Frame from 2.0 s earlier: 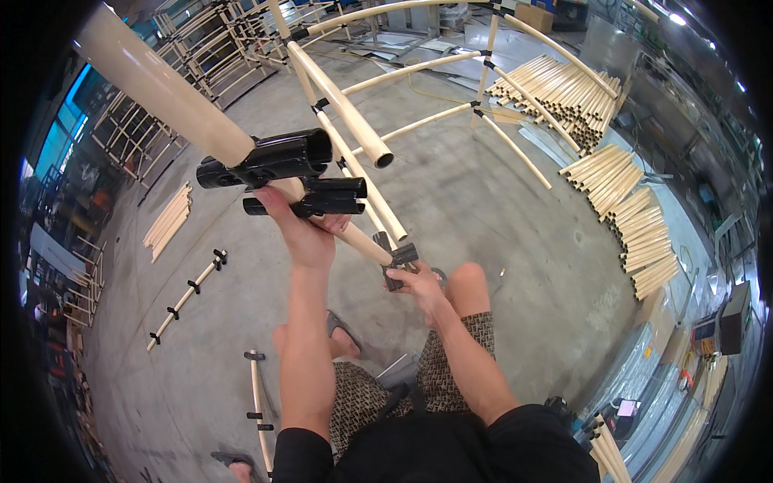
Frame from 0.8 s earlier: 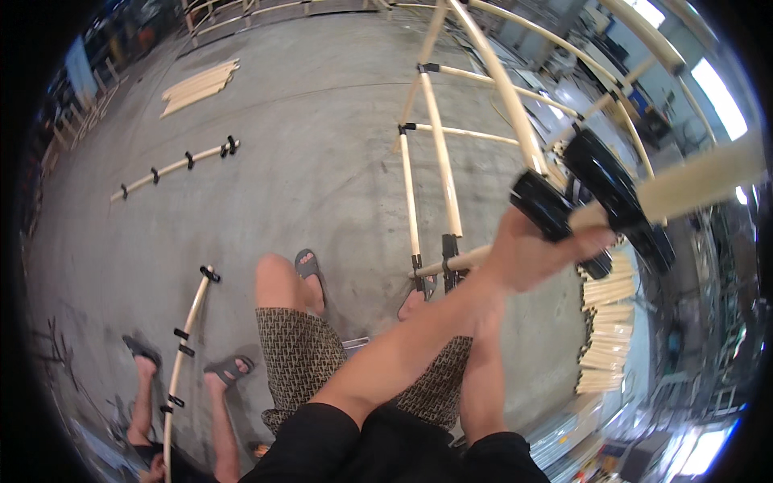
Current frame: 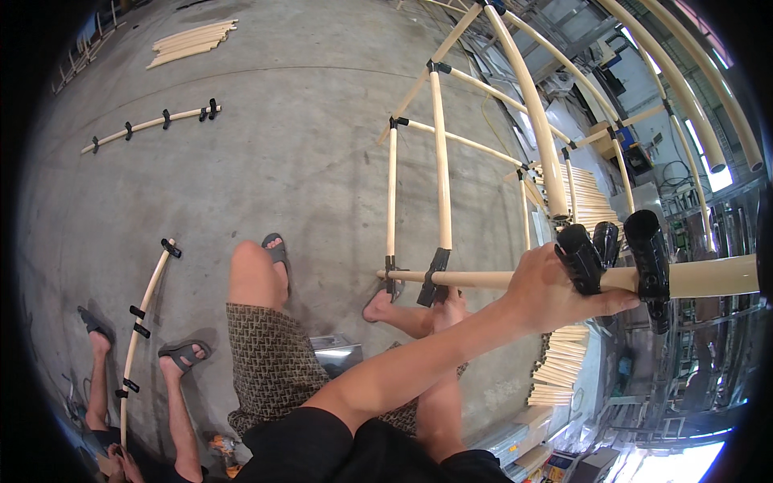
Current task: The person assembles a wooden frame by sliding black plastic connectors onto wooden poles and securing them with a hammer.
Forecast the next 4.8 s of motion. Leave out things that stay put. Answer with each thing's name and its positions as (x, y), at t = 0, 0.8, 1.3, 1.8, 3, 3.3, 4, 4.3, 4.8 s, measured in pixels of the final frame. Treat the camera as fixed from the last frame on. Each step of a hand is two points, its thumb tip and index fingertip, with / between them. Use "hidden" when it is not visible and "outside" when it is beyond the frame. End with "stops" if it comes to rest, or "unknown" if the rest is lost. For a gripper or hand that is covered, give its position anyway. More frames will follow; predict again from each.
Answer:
long beige pole with black connectors: (616, 280) (616, 284) (614, 287) (611, 282) (597, 233) (573, 223) (585, 224) (579, 231) (584, 232)
black multi-way pipe connector: (585, 263) (585, 263) (585, 263) (585, 263) (585, 263) (585, 263) (585, 235) (577, 239) (595, 263)
left hand: (623, 306)/(611, 268) (628, 304)/(606, 265) (625, 305)/(606, 265) (624, 303)/(608, 267) (618, 249)/(613, 229) (612, 237)/(592, 236) (602, 228)/(572, 224) (591, 243)/(544, 253) (604, 250)/(595, 214)
right hand: (433, 288)/(427, 292) (371, 317)/(377, 321) (386, 308)/(388, 312) (416, 286)/(414, 287) (440, 277)/(441, 269) (423, 268)/(426, 258) (569, 262)/(592, 237) (564, 270)/(589, 243) (556, 274)/(585, 244)

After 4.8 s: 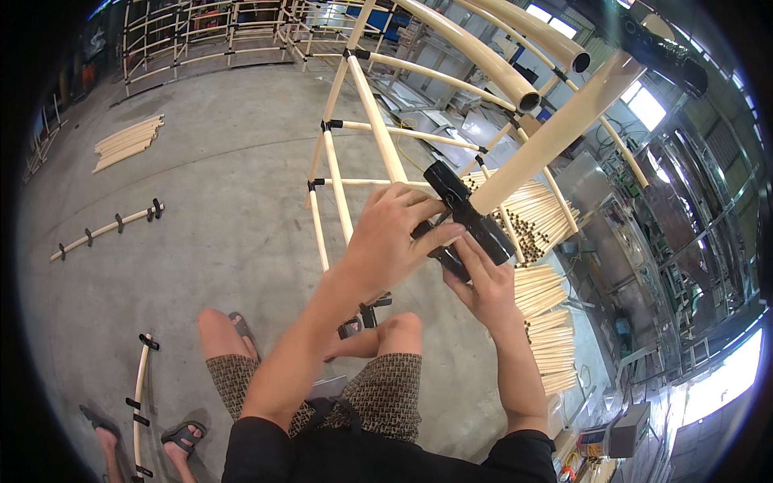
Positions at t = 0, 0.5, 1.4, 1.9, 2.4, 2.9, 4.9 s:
long beige pole with black connectors: (447, 226) (448, 237) (458, 239) (463, 242) (467, 248) (464, 251) (437, 250)
black multi-way pipe connector: (440, 249) (439, 251) (443, 256) (447, 257) (451, 261) (451, 264) (432, 266)
left hand: (459, 233)/(445, 207) (454, 222)/(419, 221) (473, 230)/(429, 232) (476, 232)/(420, 239) (480, 234)/(420, 237) (478, 234)/(419, 235) (459, 231)/(433, 234)
right hand: (448, 272)/(457, 235) (451, 277)/(460, 241) (454, 275)/(463, 244) (456, 272)/(465, 243) (462, 280)/(470, 250) (457, 290)/(468, 256) (421, 288)/(445, 253)

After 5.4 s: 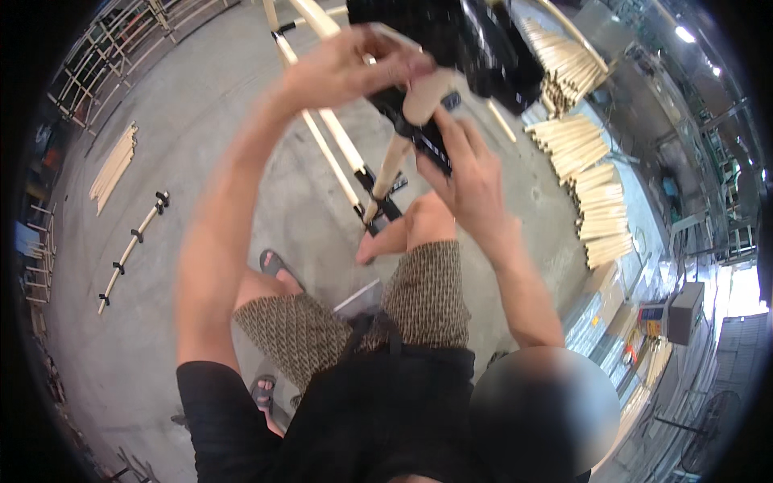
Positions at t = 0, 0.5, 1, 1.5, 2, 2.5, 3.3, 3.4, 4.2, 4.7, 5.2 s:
long beige pole with black connectors: (422, 104) (422, 95) (412, 97) (397, 95) (395, 85) (402, 102) (397, 108) (396, 105) (391, 98) (388, 102) (390, 90)
black multi-way pipe connector: (471, 42) (471, 42) (471, 42) (471, 42) (471, 42) (471, 42) (471, 42) (471, 42) (436, 38) stops
black multi-way pipe connector: (478, 71) (478, 71) (478, 71) (478, 71) (478, 71) (478, 71) (478, 71) (478, 71) (449, 87) stops
black multi-way pipe connector: (411, 126) (415, 121) (406, 121) (384, 117) (378, 110) (380, 131) (380, 140) stops
left hand: (418, 68)/(418, 66) (437, 66)/(398, 74) (417, 68)/(392, 77) (390, 70)/(402, 49) (386, 61)/(399, 58) (388, 59)/(410, 53) (421, 65)/(424, 46) (418, 62)/(421, 43) (403, 53)/(422, 45) (428, 73)/(434, 38) (439, 74)/(431, 28)
right hand: (424, 156)/(436, 100) (426, 149)/(436, 100) (408, 148)/(428, 116) (390, 142)/(413, 107) (383, 136)/(410, 87) (390, 149)/(413, 113) (503, 168)/(510, 112) (523, 119)/(526, 43) (443, 65)/outside (479, 77)/outside (523, 123)/(485, 12)

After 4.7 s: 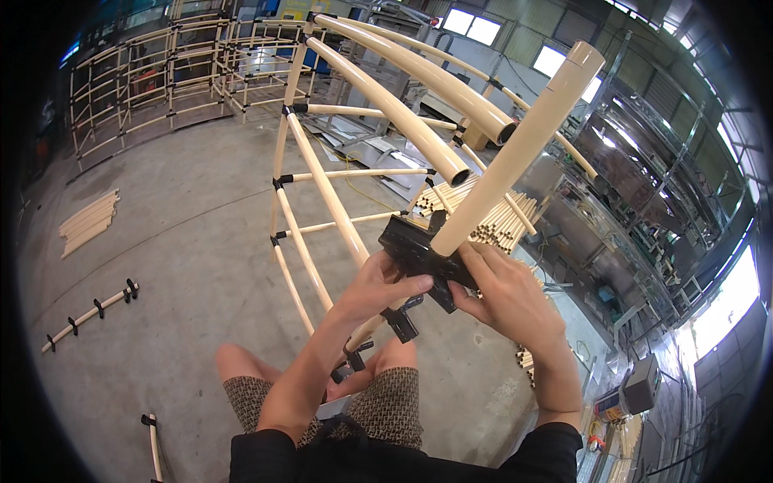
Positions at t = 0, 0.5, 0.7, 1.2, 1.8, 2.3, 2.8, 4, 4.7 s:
long beige pole with black connectors: (405, 296) (407, 290) (409, 287) (405, 285) (407, 285) (404, 292) (407, 290) (420, 282) (423, 280)
black multi-way pipe connector: (432, 258) (432, 257) (432, 258) (429, 262) (432, 259) (427, 260) (431, 258) (456, 235) (455, 231)
black multi-way pipe connector: (430, 285) (433, 284) (432, 285) (422, 282) (423, 280) (422, 280) (421, 277) (437, 259) (439, 257)
left hand: (426, 280)/(425, 250) (433, 281)/(425, 245) (432, 282)/(426, 245) (416, 301)/(421, 255) (422, 300)/(417, 248) (414, 292)/(389, 225) (383, 266)/(381, 225) (394, 250)/(403, 223) (396, 248)/(411, 219)
right hand: (456, 287)/(461, 237) (476, 307)/(465, 258) (459, 315)/(463, 258) (439, 293)/(455, 259) (461, 284)/(475, 246) (486, 285)/(487, 264) (479, 286)/(487, 269) (497, 258)/(519, 247) (493, 262)/(505, 253)

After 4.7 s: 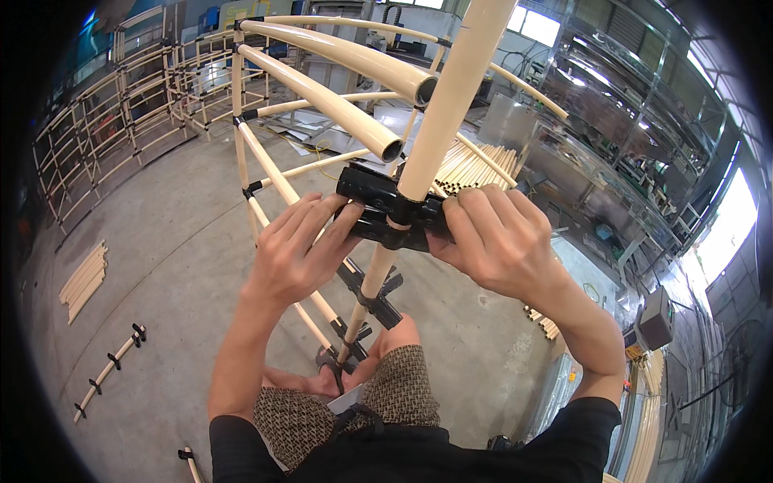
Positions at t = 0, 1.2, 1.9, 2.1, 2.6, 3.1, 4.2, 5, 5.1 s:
long beige pole with black connectors: (382, 263) (383, 260) (386, 253) (387, 255) (386, 256) (390, 257) (400, 258) (402, 248) (404, 246)
black multi-way pipe connector: (405, 205) (409, 194) (416, 184) (416, 188) (413, 188) (419, 189) (451, 152) (460, 120) (462, 121)
black multi-way pipe connector: (393, 235) (397, 230) (403, 222) (402, 226) (399, 228) (400, 231) (410, 232) (418, 211) (423, 209)
left hand: (352, 235)/(355, 203) (354, 226)/(369, 194) (354, 221)/(369, 187) (355, 218)/(368, 187) (355, 219)/(364, 187) (363, 217)/(368, 189) (368, 219)/(387, 180) (364, 210)/(380, 172) (368, 209)/(385, 165)
right hand: (455, 229)/(463, 217) (446, 219)/(459, 188) (451, 201)/(473, 177) (457, 207)/(472, 178) (450, 209)/(469, 176) (457, 201)/(477, 171) (492, 175)/(520, 149) (503, 152)/(530, 123) (499, 152)/(528, 122)

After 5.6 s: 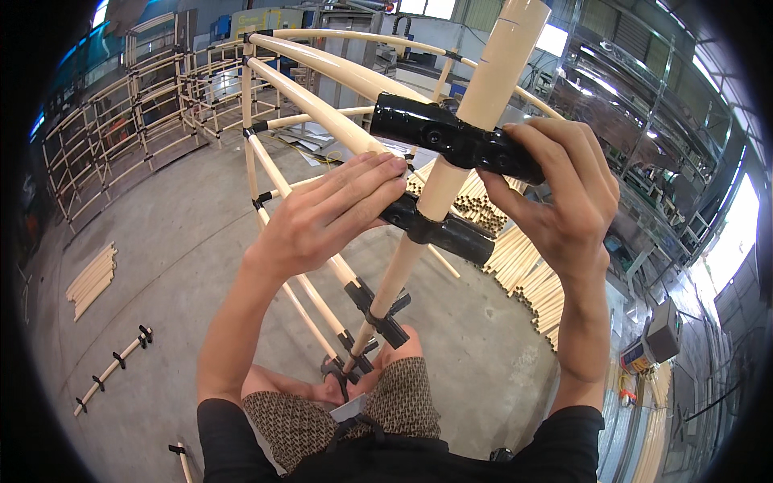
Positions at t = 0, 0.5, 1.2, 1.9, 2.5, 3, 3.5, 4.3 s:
long beige pole with black connectors: (405, 260) (416, 259) (422, 263) (426, 257) (424, 258) (427, 258) (438, 254) (430, 251)
black multi-way pipe connector: (463, 142) (480, 152) (492, 153) (496, 158) (495, 158) (500, 161) (510, 166) (500, 162)
black multi-way pipe connector: (424, 226) (436, 232) (449, 230) (449, 230) (450, 233) (452, 232) (463, 231) (454, 229)
left hand: (380, 224)/(400, 181) (398, 224)/(408, 187) (397, 214)/(425, 176) (409, 215)/(416, 171) (406, 214)/(421, 172) (407, 217)/(422, 175) (421, 215)/(430, 175) (414, 209)/(418, 172)
right hand: (499, 165)/(520, 132) (508, 173)/(530, 136) (521, 183)/(533, 142) (519, 186)/(531, 143) (518, 188)/(532, 145) (519, 188)/(539, 146) (532, 195)/(545, 153) (524, 193)/(533, 147)

